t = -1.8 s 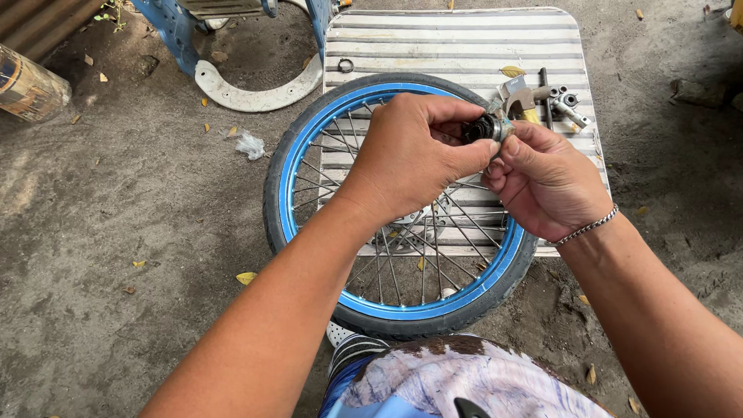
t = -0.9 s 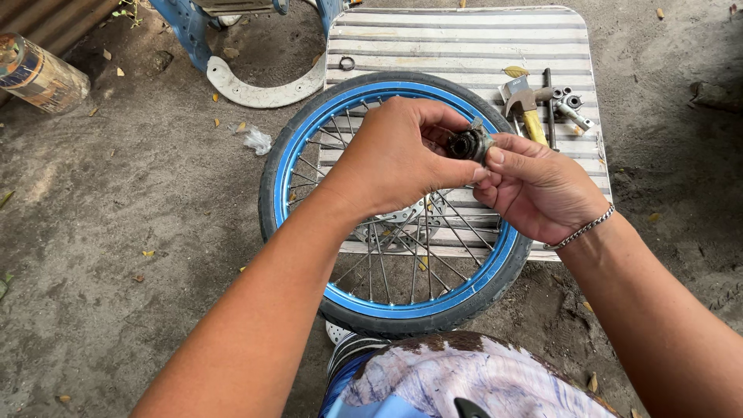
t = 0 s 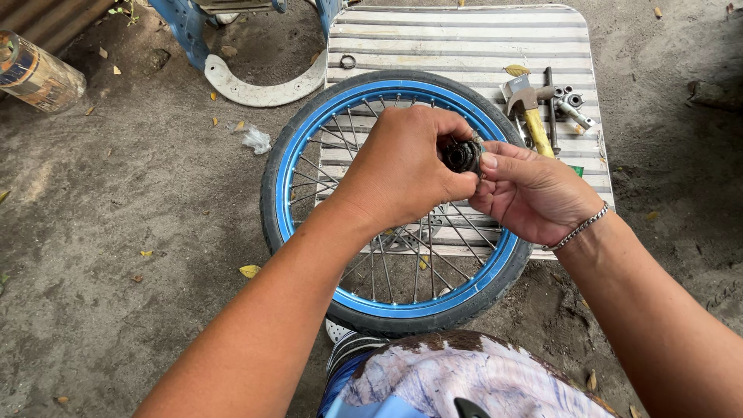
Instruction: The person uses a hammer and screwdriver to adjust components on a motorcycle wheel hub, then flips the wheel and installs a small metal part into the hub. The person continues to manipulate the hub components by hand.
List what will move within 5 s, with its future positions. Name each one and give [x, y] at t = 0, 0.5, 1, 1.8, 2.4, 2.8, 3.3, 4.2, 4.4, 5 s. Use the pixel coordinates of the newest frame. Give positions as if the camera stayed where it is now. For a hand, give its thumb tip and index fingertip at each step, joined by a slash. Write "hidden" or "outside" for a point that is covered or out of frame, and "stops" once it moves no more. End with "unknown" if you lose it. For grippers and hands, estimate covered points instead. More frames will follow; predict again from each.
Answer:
teal bearing in clear plastic wrap: [477, 154] [468, 166] [446, 191] [432, 209] [415, 227] [430, 249] [432, 252] [386, 263] [394, 264] [389, 254]
dark metal bearing rings: [460, 156] [449, 163] [405, 143] [390, 77] stops
left hand: [472, 180]/[467, 150] [458, 186]/[450, 153] [409, 162]/[403, 143] [364, 57]/[362, 50] [414, 209]/[423, 211] [417, 237]/[418, 230] [416, 247]/[419, 248] [392, 283]/[389, 248] [388, 291]/[402, 242] [390, 271]/[390, 242]
right hand: [488, 156]/[476, 153] [483, 163]/[475, 163] [458, 185]/[456, 181] [441, 204]/[442, 200] [423, 219]/[423, 216] [446, 243]/[450, 244] [449, 251]/[456, 255] [407, 262]/[408, 265] [414, 260]/[416, 261] [405, 256]/[403, 248]

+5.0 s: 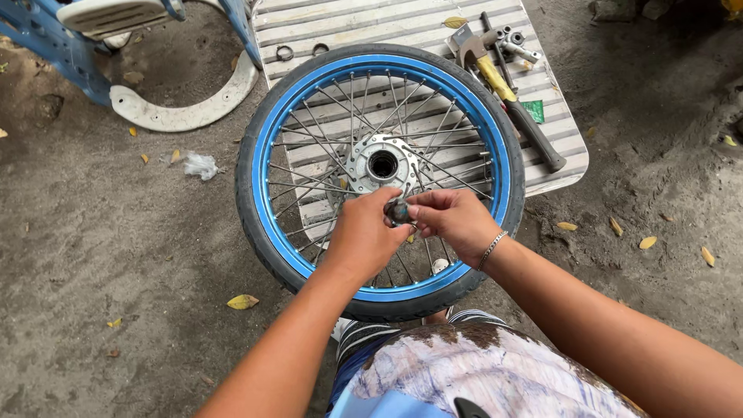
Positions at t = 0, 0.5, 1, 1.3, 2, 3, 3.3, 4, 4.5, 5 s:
teal bearing in clear plastic wrap: [399, 212] [389, 163] [397, 164] [397, 160] [398, 166] [396, 164] hidden hidden hidden hidden
left hand: [410, 225]/[400, 199] [394, 178]/[389, 156] [395, 174]/[393, 156] [390, 169]/[392, 157] [383, 157]/[383, 162] [388, 161]/[392, 163] [390, 156]/[390, 164] [387, 159]/[391, 163] [387, 156]/[390, 164] [383, 162]/[380, 166]
right hand: [413, 211]/[406, 206] [426, 190]/[420, 185] [438, 204]/[433, 200] [443, 204]/[436, 199] [452, 207]/[446, 203] [457, 208]/[452, 206] [457, 208]/[451, 206] [461, 207]/[456, 207] stops

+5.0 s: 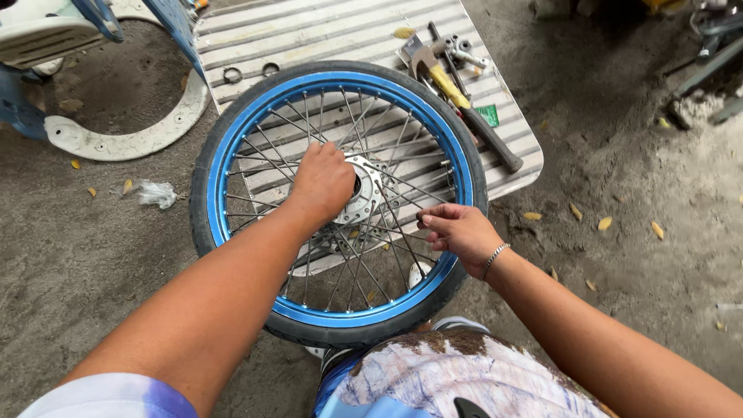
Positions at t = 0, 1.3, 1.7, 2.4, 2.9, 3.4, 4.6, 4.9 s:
teal bearing in clear plastic wrap: hidden [337, 229] [347, 202] [390, 172] [388, 192] [375, 223] [385, 217] [412, 194]
left hand: [340, 180]/[337, 184] [333, 223]/[331, 229] [329, 187]/[340, 196] [374, 194]/[374, 199] [367, 201]/[372, 211] [359, 236]/[357, 235] [355, 248]/[338, 225] [299, 232]/[290, 224]
right hand: [425, 220]/[419, 218] [348, 234]/[339, 225] [364, 190]/[355, 183] [412, 165]/[409, 159] [409, 177]/[405, 176] [391, 230]/[385, 191] [398, 221]/[392, 207] [420, 199]/[415, 191]

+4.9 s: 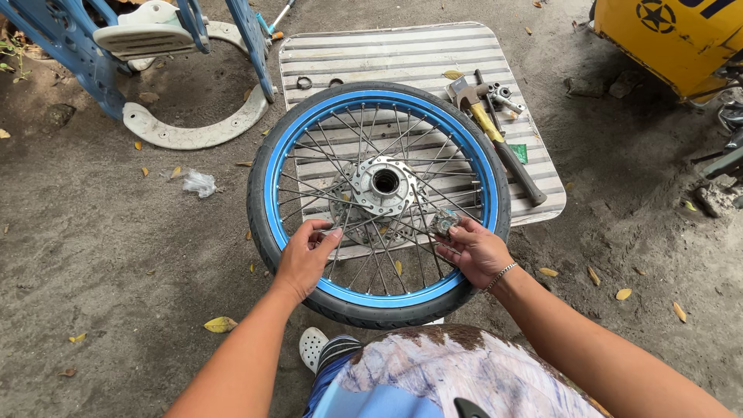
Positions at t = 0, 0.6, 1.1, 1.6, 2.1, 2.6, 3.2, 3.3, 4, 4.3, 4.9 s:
teal bearing in clear plastic wrap: [445, 222] [438, 228] [390, 210] [442, 235] stops
right hand: [451, 227]/[448, 220] [447, 231]/[442, 222] [397, 209]/[388, 188] [449, 239]/[439, 221] [446, 236]/[436, 221] [452, 238]/[442, 224] stops

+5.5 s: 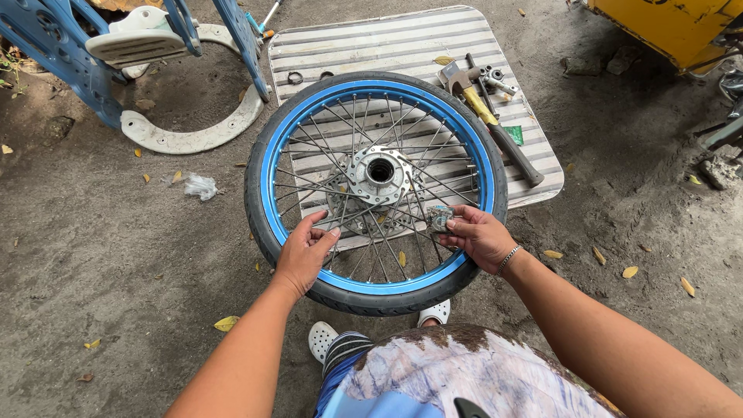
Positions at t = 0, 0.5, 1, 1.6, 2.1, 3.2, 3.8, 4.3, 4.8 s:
blue-rimmed spoked motorcycle wheel: [376, 186] [376, 186] [376, 186] [376, 186] [376, 186] [376, 186] [376, 186] [367, 189] [361, 186]
teal bearing in clear plastic wrap: [441, 218] [441, 218] [442, 219] [442, 218] [442, 218] [399, 223] [379, 228] [387, 244] [389, 216]
left hand: [339, 232]/[326, 214] [340, 233]/[328, 214] [341, 234]/[328, 215] [341, 235]/[328, 215] [340, 235]/[328, 215] [406, 248]/[394, 201] [375, 225]/[376, 225] [398, 243]/[391, 242] [398, 223]/[381, 210]
right hand: [450, 220]/[443, 213] [451, 219]/[444, 212] [452, 220]/[444, 212] [452, 220]/[443, 212] [452, 220]/[445, 211] [408, 224]/[402, 212] [483, 163]/[460, 164] [501, 195]/[496, 203] [498, 207]/[491, 209]

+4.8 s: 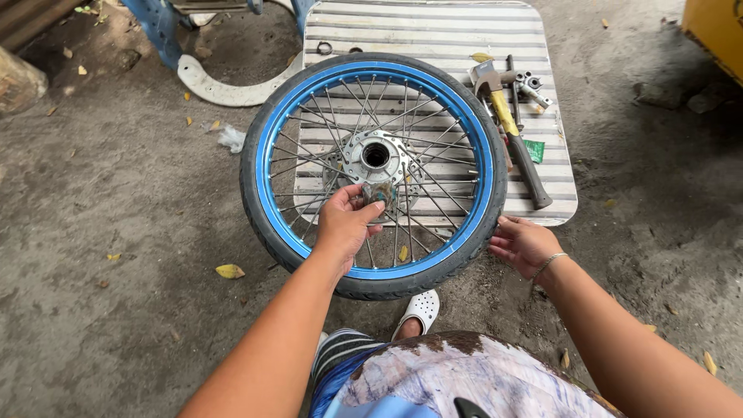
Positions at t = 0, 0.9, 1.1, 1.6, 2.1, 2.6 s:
blue-rimmed spoked motorcycle wheel: [374, 168] [374, 152] [371, 148] [367, 148] [368, 148] [350, 151]
teal bearing in clear plastic wrap: [376, 197] [327, 223] [305, 227] [269, 246] [261, 247] [230, 191]
left hand: [381, 206]/[371, 190] [322, 227]/[320, 215] [296, 232]/[298, 220] [263, 249]/[267, 237] [256, 251]/[259, 238] [222, 199]/[225, 184]
right hand: [502, 218]/[496, 220] [331, 286]/[345, 226] [323, 288]/[331, 225] [318, 275]/[317, 224] [332, 270]/[318, 239] [320, 247]/[302, 210]

